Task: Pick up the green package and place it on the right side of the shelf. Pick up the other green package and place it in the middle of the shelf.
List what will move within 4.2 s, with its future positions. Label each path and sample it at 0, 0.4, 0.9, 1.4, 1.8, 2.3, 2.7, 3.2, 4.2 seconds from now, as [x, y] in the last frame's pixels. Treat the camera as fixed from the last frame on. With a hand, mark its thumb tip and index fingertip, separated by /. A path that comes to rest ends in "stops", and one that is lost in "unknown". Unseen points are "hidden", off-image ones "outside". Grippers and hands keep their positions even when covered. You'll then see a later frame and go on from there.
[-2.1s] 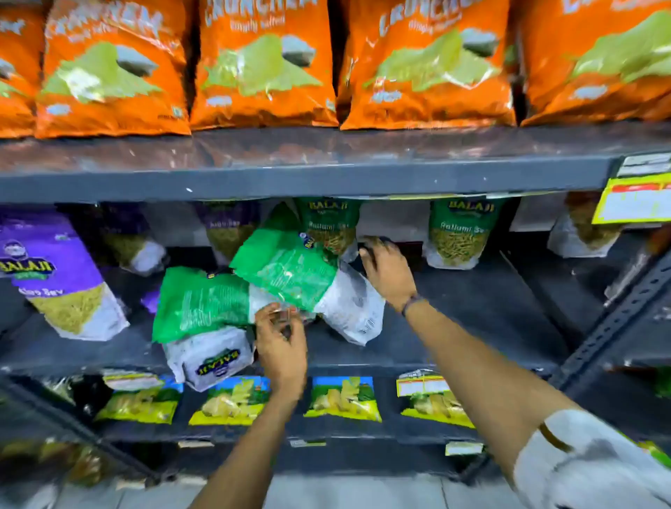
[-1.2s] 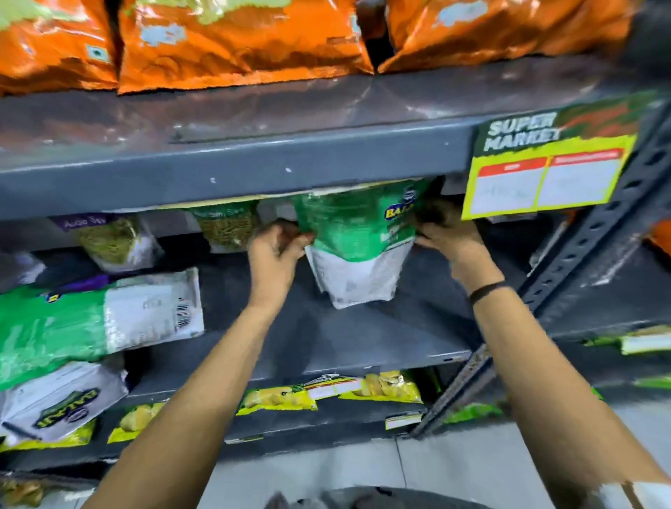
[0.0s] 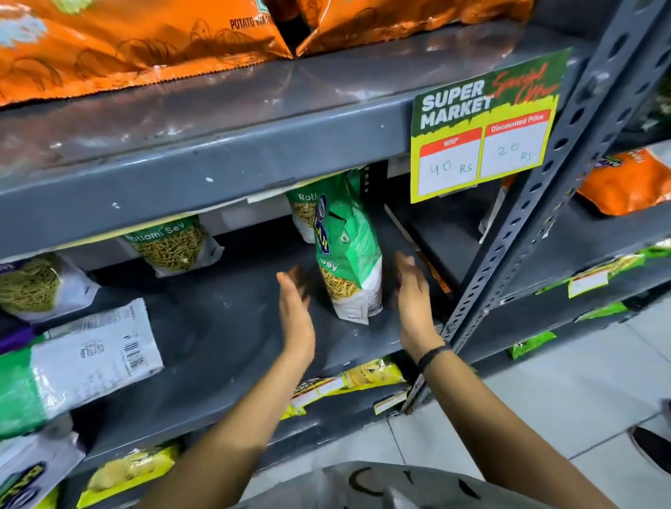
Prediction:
green Balaji Ratlami Sev pouch: [349, 250] [345, 245] [370, 245] stops
green Balaji Ratlami Sev pouch: [63, 367] [63, 367] [63, 367] [67, 375] [99, 326] [174, 287] [159, 290] [142, 295] [142, 295]
left hand: [281, 275]/[298, 265] [307, 242]/[331, 235] [251, 323]/[258, 312] [92, 400]/[118, 388] [79, 378]/[99, 371] [116, 332]/[113, 354] [61, 323]/[129, 298] [86, 331]/[125, 315] outside
right hand: [406, 260]/[395, 252] [390, 280]/[377, 268] [397, 291]/[385, 290] [9, 342]/[43, 334] [107, 299]/[117, 289] [203, 308]/[207, 299] [177, 357]/[211, 331] [205, 311]/[222, 299] [89, 385]/[79, 387]

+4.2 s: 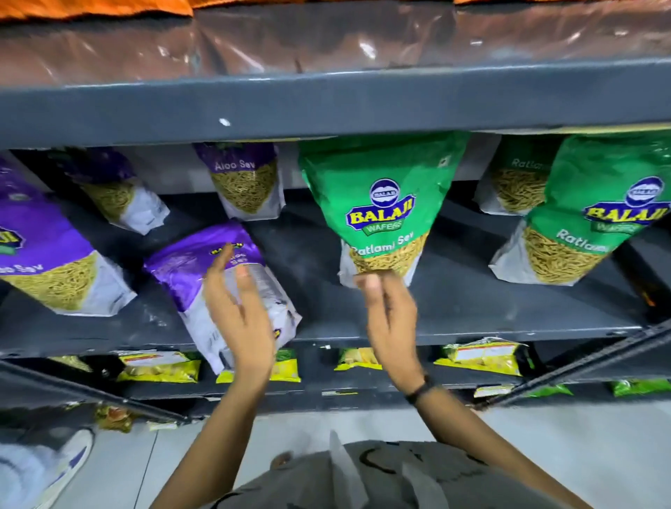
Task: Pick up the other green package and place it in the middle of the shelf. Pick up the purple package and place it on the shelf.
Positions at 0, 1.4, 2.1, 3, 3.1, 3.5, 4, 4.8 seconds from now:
purple Balaji Aloo Sev pouch: [225, 294] [211, 223] [201, 227] [201, 227] [201, 227] [201, 227] [201, 227] [237, 225]
purple Balaji Aloo Sev pouch: [42, 247] [42, 247] [42, 247] [42, 247] [42, 247] [42, 247] [55, 228] [46, 248]
left hand: [238, 267]/[229, 248] [159, 245]/[193, 240] [175, 228]/[217, 224] [163, 292]/[171, 273] [148, 318]/[139, 298] [64, 329]/[25, 286] [69, 310]/[51, 275] [219, 314]/[206, 262]
right hand: [371, 275]/[353, 274] [238, 294]/[273, 277] [249, 289]/[260, 275] [285, 261]/[280, 253] [250, 291]/[245, 284] [96, 328]/[141, 282] [82, 306]/[120, 275] [241, 309]/[278, 258]

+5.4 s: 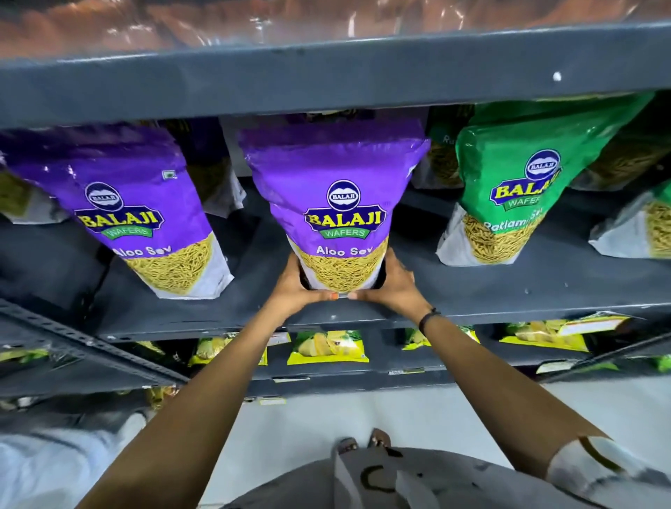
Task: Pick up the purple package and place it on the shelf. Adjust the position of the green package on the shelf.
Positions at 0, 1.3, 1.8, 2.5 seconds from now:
green Balaji Ratlami Sev pouch: [642, 222] [642, 222] [642, 222] outside
green Balaji Ratlami Sev pouch: [516, 186] [501, 193] [513, 201] [495, 204]
purple Balaji Aloo Sev pouch: [341, 208] [287, 221] stops
left hand: [339, 296]/[313, 248] [472, 279]/[444, 241] [486, 290]/[451, 248] [646, 219]/[608, 215]
right hand: [346, 294]/[369, 255] [505, 275]/[515, 236] [521, 284]/[541, 232] outside

